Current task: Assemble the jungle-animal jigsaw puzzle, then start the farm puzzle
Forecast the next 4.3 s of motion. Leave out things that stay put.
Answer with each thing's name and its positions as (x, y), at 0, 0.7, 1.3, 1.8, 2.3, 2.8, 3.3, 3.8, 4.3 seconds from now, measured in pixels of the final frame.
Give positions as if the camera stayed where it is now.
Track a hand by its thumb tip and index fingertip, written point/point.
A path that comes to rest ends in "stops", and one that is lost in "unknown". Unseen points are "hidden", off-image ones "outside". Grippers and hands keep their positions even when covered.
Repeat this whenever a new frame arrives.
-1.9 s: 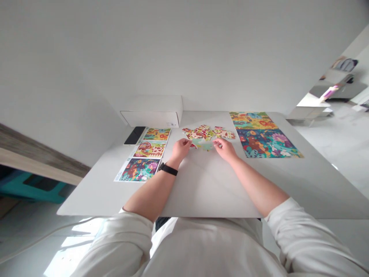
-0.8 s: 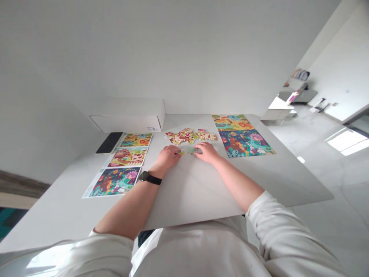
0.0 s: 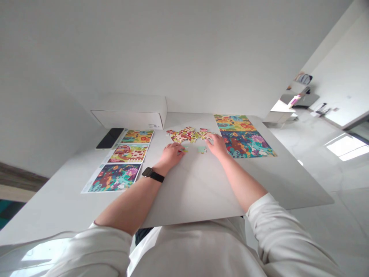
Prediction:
brown and yellow fence puzzle piece: hidden (216, 138) (188, 148) (190, 149) (192, 149) (196, 150) (214, 161) (225, 171) (227, 175)
left hand: (183, 153)/(185, 149) (183, 150)/(186, 147) (185, 149)/(186, 147) (188, 149)/(184, 149) (188, 149)/(186, 147) (191, 151)/(187, 147) (199, 166)/(204, 162) (212, 189)/(219, 178) (216, 198)/(225, 182)
right hand: (207, 141)/(207, 137) (215, 140)/(215, 133) (193, 156)/(185, 146) (194, 150)/(195, 150) (196, 148)/(198, 152) (196, 149)/(197, 147) (214, 159)/(216, 157) (224, 170)/(226, 170) (226, 174)/(227, 170)

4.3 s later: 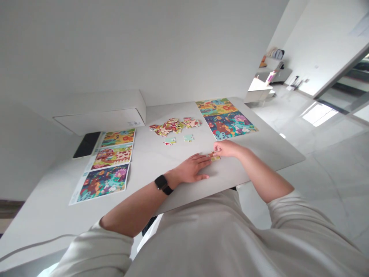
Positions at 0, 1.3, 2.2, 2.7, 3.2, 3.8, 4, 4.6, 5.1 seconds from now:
mint puzzle piece with white cloud: hidden hidden hidden (199, 122) (202, 113) (204, 120) (204, 119) (196, 131) (196, 134)
left hand: (208, 178)/(215, 163) (172, 144)/(176, 141) (172, 143)/(177, 138) (174, 144)/(178, 139) (174, 144)/(179, 140) (177, 145)/(182, 140) (181, 147)/(183, 140) (185, 149)/(187, 142) (186, 150)/(189, 142)
right hand: (215, 156)/(215, 152) (189, 139)/(186, 138) (204, 109)/(203, 107) (197, 126)/(199, 124) (204, 115)/(204, 117) (206, 123)/(204, 116) (206, 124)/(204, 117) (198, 135)/(196, 128) (199, 137)/(197, 131)

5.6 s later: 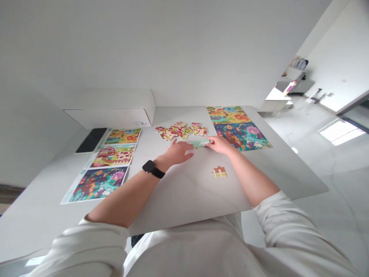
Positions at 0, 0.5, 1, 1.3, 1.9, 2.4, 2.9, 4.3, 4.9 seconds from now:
left hand: (192, 153)/(194, 149) (193, 147)/(199, 146) (195, 147)/(200, 145) (210, 168)/(216, 163) (214, 179)/(224, 179) (206, 159)/(210, 157) (158, 130)/(158, 122) (167, 136)/(169, 129) (168, 136)/(167, 126)
right hand: (207, 145)/(205, 139) (212, 144)/(208, 137) (212, 145)/(209, 142) (213, 145)/(208, 143) (212, 145)/(208, 143) (211, 144)/(208, 136) (212, 144)/(209, 137) (193, 136)/(191, 128) (185, 132)/(187, 128)

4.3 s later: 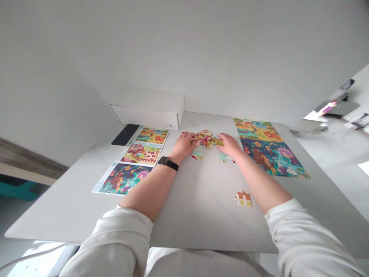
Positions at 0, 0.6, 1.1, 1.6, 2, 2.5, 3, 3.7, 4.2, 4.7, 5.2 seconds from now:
red barn puzzle piece: hidden (208, 140) (209, 139) (218, 143) (216, 155) (210, 172) (207, 171) (180, 166) (180, 171) stops
left hand: (193, 143)/(195, 136) (193, 142)/(193, 132) (193, 142)/(194, 133) (216, 147)/(211, 142) (215, 152)/(209, 150) (198, 160)/(194, 156) (205, 171)/(200, 167) (180, 166)/(177, 163) (179, 171)/(176, 168) (180, 170)/(176, 165) (183, 160)/(181, 160)
right hand: (217, 146)/(217, 138) (210, 141)/(212, 137) (210, 143)/(207, 135) (218, 149)/(217, 137) (222, 160)/(220, 149) (211, 170)/(214, 170) (211, 170)/(211, 170) (215, 169)/(212, 168) (214, 170)/(211, 170) (213, 170)/(210, 170) (217, 167)/(214, 166)

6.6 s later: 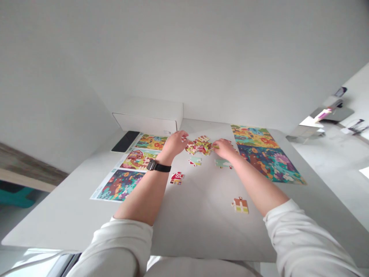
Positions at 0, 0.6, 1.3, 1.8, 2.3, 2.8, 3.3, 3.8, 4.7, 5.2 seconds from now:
brown and lime puzzle piece: (212, 147) (209, 145) (216, 139) (219, 156) (211, 174) (212, 177) (210, 184) (191, 195) (189, 201) (188, 199)
left hand: (186, 141)/(187, 137) (191, 149)/(194, 148) (192, 142)/(195, 139) (195, 149)/(195, 145) (209, 174)/(203, 174) (205, 178)/(205, 178) (208, 182)/(206, 177) (193, 195)/(190, 192) (188, 201)/(187, 199) (185, 183)/(184, 176)
right hand: (214, 148)/(212, 146) (209, 149)/(211, 145) (217, 140)/(218, 137) (222, 156)/(226, 156) (216, 177)/(220, 177) (216, 179)/(216, 171) (211, 186)/(211, 179) (218, 180)/(217, 177) (222, 176)/(220, 175) (229, 187)/(230, 184)

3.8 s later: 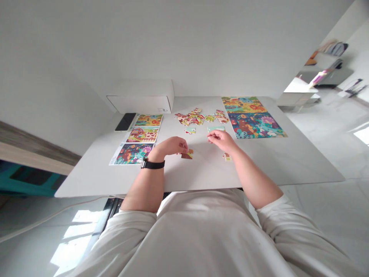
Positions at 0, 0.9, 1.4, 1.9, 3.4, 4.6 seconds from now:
left hand: (188, 153)/(186, 152) (185, 159)/(185, 158) (182, 147)/(180, 143) (177, 144)/(179, 139) (183, 105)/(185, 104) (184, 90)/(184, 86)
right hand: (208, 139)/(207, 138) (211, 136)/(210, 136) (219, 147)/(221, 145) (223, 157)/(224, 154) (205, 114)/(205, 112) (204, 109)/(204, 107)

